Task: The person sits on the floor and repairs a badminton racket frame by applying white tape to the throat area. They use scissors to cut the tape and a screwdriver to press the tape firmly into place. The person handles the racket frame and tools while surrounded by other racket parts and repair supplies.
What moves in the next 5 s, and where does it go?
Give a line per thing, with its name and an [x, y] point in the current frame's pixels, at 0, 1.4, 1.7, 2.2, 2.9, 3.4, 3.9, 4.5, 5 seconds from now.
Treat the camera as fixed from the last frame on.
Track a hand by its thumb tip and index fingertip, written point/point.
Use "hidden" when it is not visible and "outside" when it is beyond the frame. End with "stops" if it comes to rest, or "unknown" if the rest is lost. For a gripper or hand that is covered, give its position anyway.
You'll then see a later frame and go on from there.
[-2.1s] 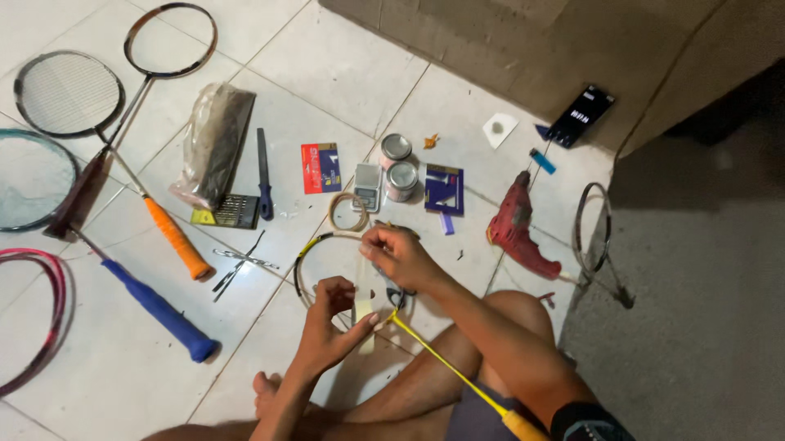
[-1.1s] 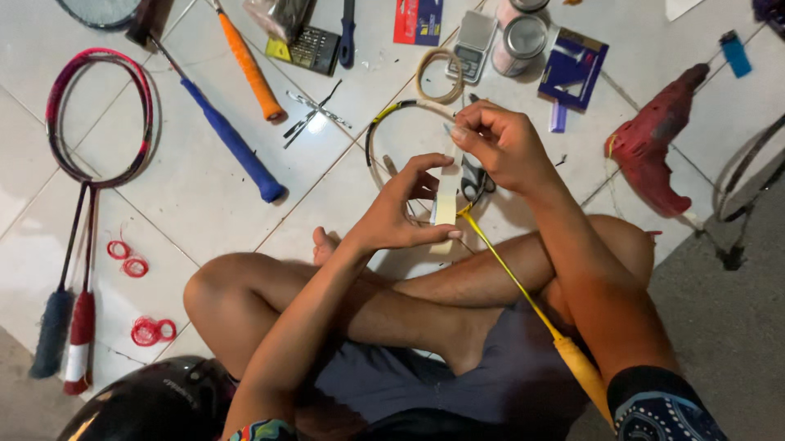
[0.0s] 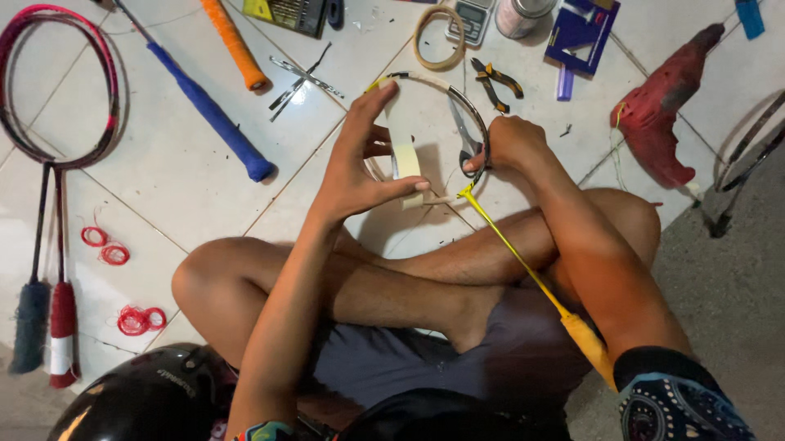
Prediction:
yellow-handled badminton racket frame: [467, 194] [467, 194] [467, 194] [467, 194] [467, 194] [467, 194] [467, 194] [468, 191] [484, 188]
roll of white masking tape: [407, 172] [411, 193] [412, 194] [411, 195] [348, 167] [320, 155] stops
black-handled scissors: [467, 138] [490, 162] [491, 163] [488, 163] [505, 93] [492, 102] [495, 108] stops
cut strip of white tape: hidden hidden hidden [407, 136] hidden hidden [442, 125] [477, 118] [478, 102]
left hand: [428, 184]/[393, 85] [430, 213]/[419, 106] [433, 214]/[421, 109] [433, 215]/[417, 105] [355, 164]/[304, 94] [399, 129]/[402, 113] [441, 163]/[448, 155] [365, 135]/[348, 115] [305, 86]/[339, 90]
right hand: [465, 171]/[497, 151] [519, 169]/[537, 158] [515, 174]/[539, 164] [516, 170]/[538, 162] [516, 118]/[535, 107] [482, 82]/[487, 70] [447, 108]/[447, 105] [475, 105]/[472, 111] [475, 80]/[482, 98]

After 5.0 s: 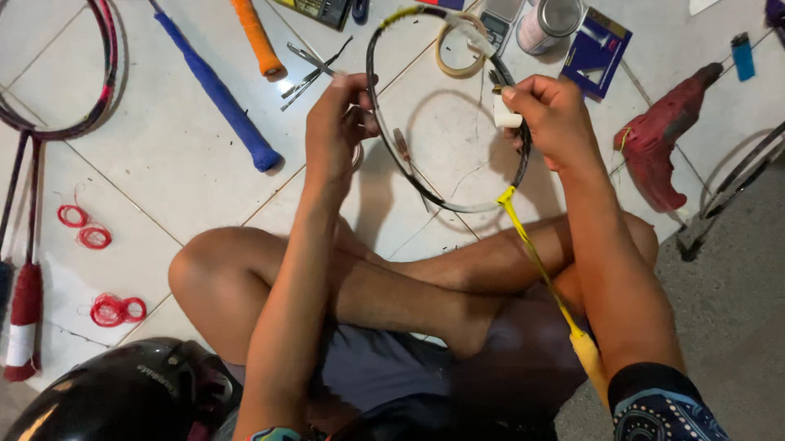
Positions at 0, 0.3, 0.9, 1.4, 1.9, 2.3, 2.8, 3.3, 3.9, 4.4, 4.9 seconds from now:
yellow-handled badminton racket frame: [507, 198] [540, 227] [312, 51] [394, 140] [461, 207] [451, 221] [443, 272] [437, 269] [436, 291] [431, 292] [417, 306]
cut strip of white tape: [507, 113] [486, 117] outside [606, 111] [568, 123] [491, 124] [485, 160] [458, 165] [457, 187] [446, 194] [431, 195]
left hand: [342, 78]/[374, 86] [488, 179]/[503, 164] [288, 14]/outside [379, 52]/outside [463, 121]/outside [448, 122]/outside [437, 139]/outside [379, 150]/[378, 30] [376, 169]/[375, 79] [366, 166]/[375, 98] [347, 170]/[358, 96]
right hand: [507, 91]/[512, 110] [486, 93]/[487, 104] outside [627, 68]/outside [597, 74]/[599, 54] [543, 69]/[525, 63] [530, 76]/[517, 90] [498, 80]/[484, 96] [484, 105]/[468, 105] [478, 121]/[461, 116] [464, 120]/[447, 119]

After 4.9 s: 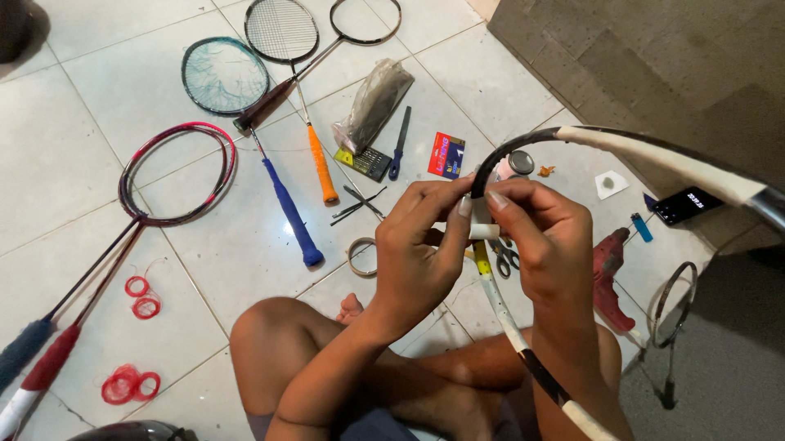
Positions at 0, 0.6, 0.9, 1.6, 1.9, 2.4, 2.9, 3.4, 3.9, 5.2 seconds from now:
yellow-handled badminton racket frame: [481, 257] [477, 258] [477, 258] [478, 260] [477, 259] [477, 261] [473, 264] [473, 270] [469, 275] [523, 260]
cut strip of white tape: [482, 220] [480, 219] [479, 219] [480, 221] [480, 221] [481, 222] [482, 231] [482, 237] [478, 231] [535, 235]
left hand: [457, 200]/[470, 173] [455, 196]/[466, 171] [454, 194]/[466, 171] [455, 197]/[469, 175] [453, 196]/[470, 175] [458, 200]/[467, 175] [470, 206]/[474, 181] [466, 212]/[477, 189] [470, 221]/[484, 185] [539, 249]/[533, 268]
right hand: [492, 197]/[484, 199] [489, 190]/[483, 194] [490, 189]/[484, 190] [491, 192]/[486, 194] [491, 192]/[485, 193] [486, 192]/[478, 194] [496, 199]/[485, 194] [478, 219]/[475, 210] [480, 212]/[484, 204] [542, 196]/[539, 201]

